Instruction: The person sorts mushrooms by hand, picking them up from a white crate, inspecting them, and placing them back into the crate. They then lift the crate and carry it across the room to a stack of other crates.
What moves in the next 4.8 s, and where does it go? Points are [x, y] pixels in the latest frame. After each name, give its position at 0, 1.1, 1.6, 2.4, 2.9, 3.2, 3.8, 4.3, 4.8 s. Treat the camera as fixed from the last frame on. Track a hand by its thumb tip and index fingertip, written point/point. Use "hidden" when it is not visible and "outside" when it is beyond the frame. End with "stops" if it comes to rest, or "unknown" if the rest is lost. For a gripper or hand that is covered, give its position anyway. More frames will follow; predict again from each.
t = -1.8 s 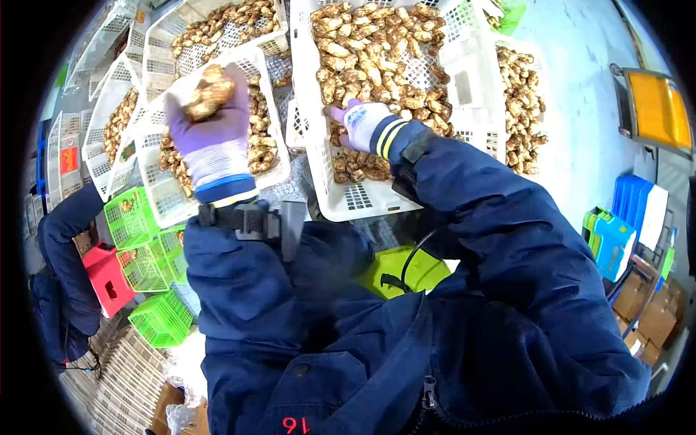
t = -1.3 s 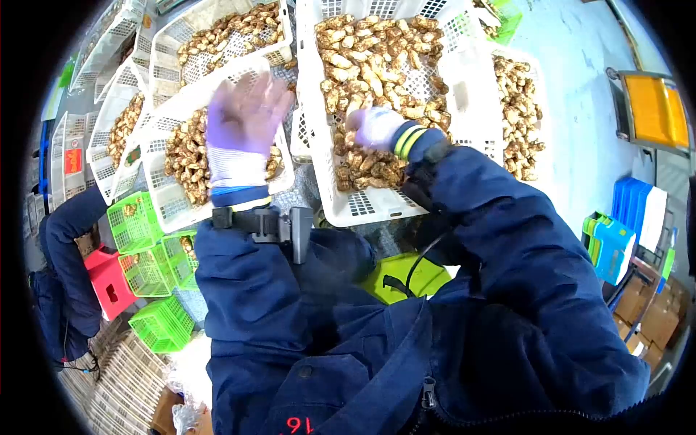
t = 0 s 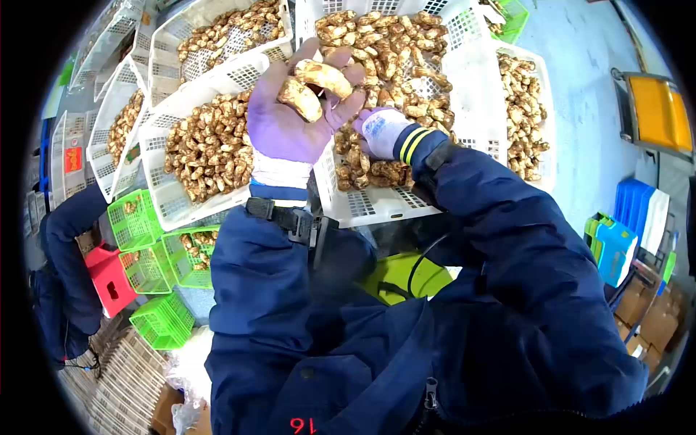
handful of brown mushrooms: hidden hidden [301, 92] [306, 95] [310, 108] [312, 112] [325, 114] [306, 105] [190, 104]
left hand: [268, 68]/[315, 44] [258, 71]/[284, 56] [277, 66]/[300, 53] [289, 66]/[298, 44] [301, 73]/[311, 52] [305, 78]/[322, 61] [313, 72]/[347, 71] [280, 67]/[317, 57] [181, 93]/[177, 66]
right hand: [366, 141]/[362, 129] [379, 82]/[382, 80] [375, 105]/[370, 78] [415, 114]/[413, 105] [447, 75]/[440, 67] [437, 101]/[436, 92] [387, 110]/[393, 110] [401, 92]/[407, 90] [392, 130]/[380, 114]

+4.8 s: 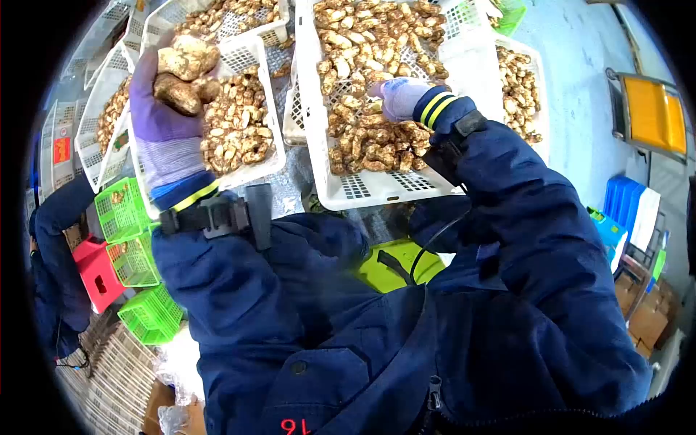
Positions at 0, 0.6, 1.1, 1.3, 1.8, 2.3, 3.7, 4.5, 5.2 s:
handful of brown mushrooms: hidden hidden hidden hidden hidden hidden [426, 123] [461, 135] [457, 102]
left hand: [177, 61]/[174, 35] [252, 46]/[257, 24] [400, 143]/[399, 136] [402, 158]/[399, 155] [397, 176]/[391, 162] [445, 131]/[429, 110] [428, 133]/[419, 117] [473, 147]/[463, 129] [461, 89]/[462, 81]
right hand: [389, 112]/[376, 97] [397, 145]/[367, 138] [527, 178]/[516, 160] [517, 234]/[509, 212] [531, 234]/[530, 218] [525, 230]/[517, 204] [512, 226]/[504, 209] [513, 226]/[506, 210] [506, 235]/[502, 220]

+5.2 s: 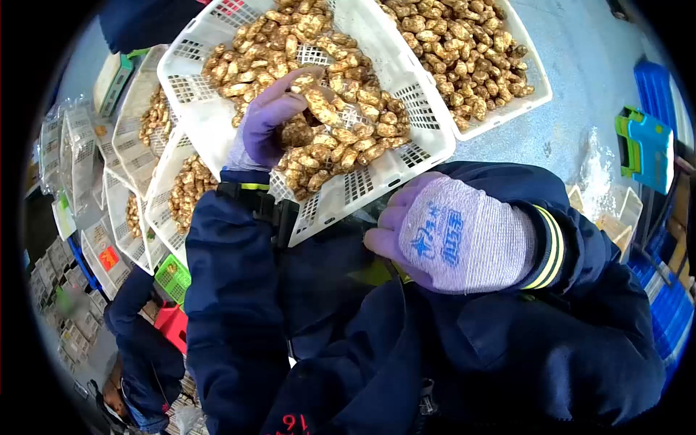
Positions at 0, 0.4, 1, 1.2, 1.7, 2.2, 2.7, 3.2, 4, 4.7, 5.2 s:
handful of brown mushrooms: [311, 111] [188, 187] [147, 275] [162, 294] [198, 313] hidden hidden hidden hidden hidden hidden
handful of pale mushrooms: hidden hidden hidden hidden hidden hidden hidden hidden [335, 109] [277, 124] hidden
left hand: [294, 103]/[313, 76] [175, 184]/[179, 155] [147, 287]/[137, 263] [158, 305]/[146, 281] [203, 320]/[194, 310] [166, 361]/[156, 347] [158, 192]/[169, 151] [176, 161]/[191, 133] [196, 161]/[215, 136] [298, 150]/[273, 102] [210, 148]/[208, 119]
right hand: [405, 257]/[395, 240] [387, 258]/[373, 247] [346, 255]/[338, 246] [344, 241]/[335, 233] [370, 196]/[361, 189] [371, 201]/[363, 188] [415, 126]/[396, 116] [366, 127]/[356, 118] [344, 123]/[348, 98] [306, 152]/[282, 143] [385, 67]/[363, 37]

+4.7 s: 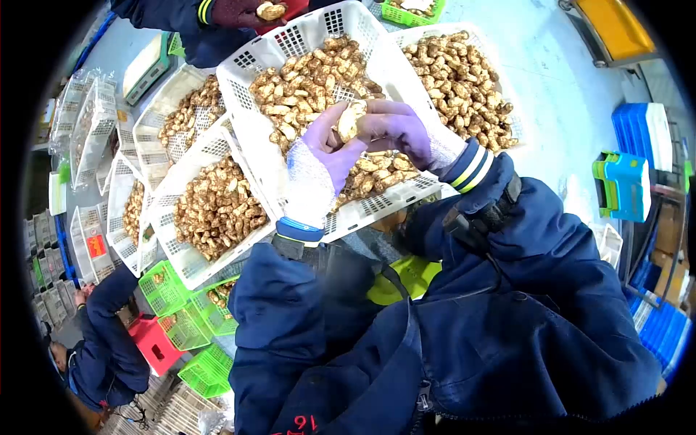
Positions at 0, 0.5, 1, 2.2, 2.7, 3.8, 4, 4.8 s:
handful of pale mushrooms: [350, 121] hidden hidden hidden [301, 153] [288, 158] [290, 164] [342, 141]
single brown mushroom: hidden hidden hidden hidden hidden hidden [353, 109] [385, 84]
left hand: [361, 143]/[344, 109] [292, 125]/[286, 107] [303, 156]/[310, 143] [298, 145]/[304, 138] [280, 142]/[300, 130] [271, 139]/[285, 127] [279, 142]/[293, 129] [336, 125]/[365, 104]
right hand: [371, 142]/[354, 133] [415, 106]/[402, 83] [382, 158]/[380, 153] [416, 164]/[421, 160] [358, 106]/[357, 107] [379, 141]/[381, 133] [365, 126]/[354, 122] [397, 92]/[373, 89]

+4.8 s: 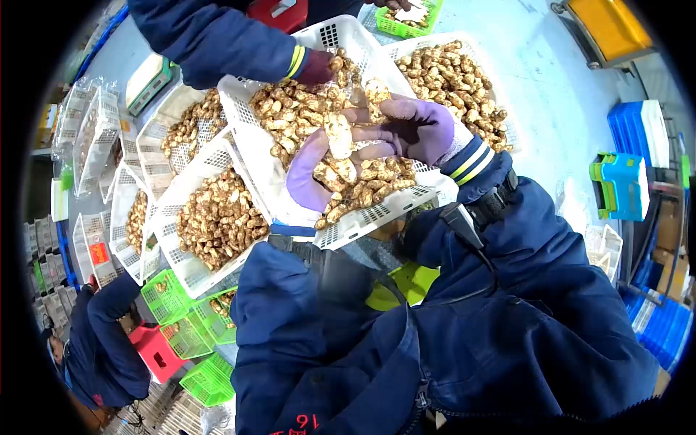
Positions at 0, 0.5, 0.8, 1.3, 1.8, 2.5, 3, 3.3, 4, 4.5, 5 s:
white crate full of mushrooms: [452, 89] [452, 89] [452, 89] [452, 89] [452, 89] [452, 89] [452, 89] [452, 89] [449, 96] [508, 73] [546, 56]
handful of pale mushrooms: [337, 152] [338, 168] [281, 156] [305, 148] [328, 142] [391, 133] hidden hidden hidden hidden hidden
single brown mushroom: [376, 98] [395, 102] hidden hidden hidden hidden hidden hidden hidden hidden hidden
left hand: [331, 138]/[358, 117] [321, 128]/[341, 131] [245, 132]/[279, 116] [279, 118]/[277, 107] [320, 116]/[321, 105] [383, 132]/[382, 138] [527, 111]/[520, 120] [529, 121]/[530, 134] [482, 172]/[481, 177] [490, 147]/[484, 146] [533, 19]/[528, 19]
right hand: [387, 106]/[365, 103] [393, 118]/[392, 96] [484, 85]/[488, 66] [561, 98]/[556, 82] [498, 85]/[501, 59] [467, 134]/[461, 118] [507, 128]/[496, 114] [534, 72]/[524, 67] [436, 44]/[437, 44] [541, 46]/[537, 46] [584, 95]/[580, 94]

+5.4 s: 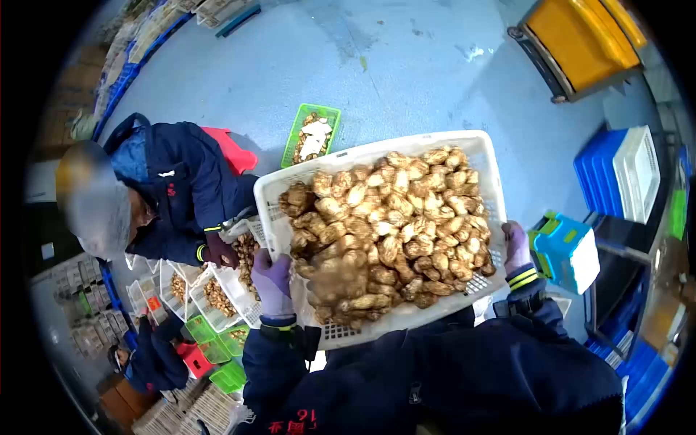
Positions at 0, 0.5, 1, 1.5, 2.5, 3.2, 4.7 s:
white crate full of mushrooms: [385, 234] [509, 236] [519, 229] [519, 213] [484, 230] [490, 238] [494, 258]
left hand: [281, 259]/[279, 252] [443, 218]/[439, 213] [455, 195]/[448, 185] [397, 202]/[390, 186] [314, 289]/[306, 273] [335, 343]/[324, 338] [341, 342]/[337, 303]
right hand: [508, 230]/[503, 233] [594, 273]/[585, 271] [588, 293]/[579, 291] [599, 271]/[590, 264] [601, 232]/[599, 222] [594, 219]/[589, 205] [581, 274]/[586, 251]

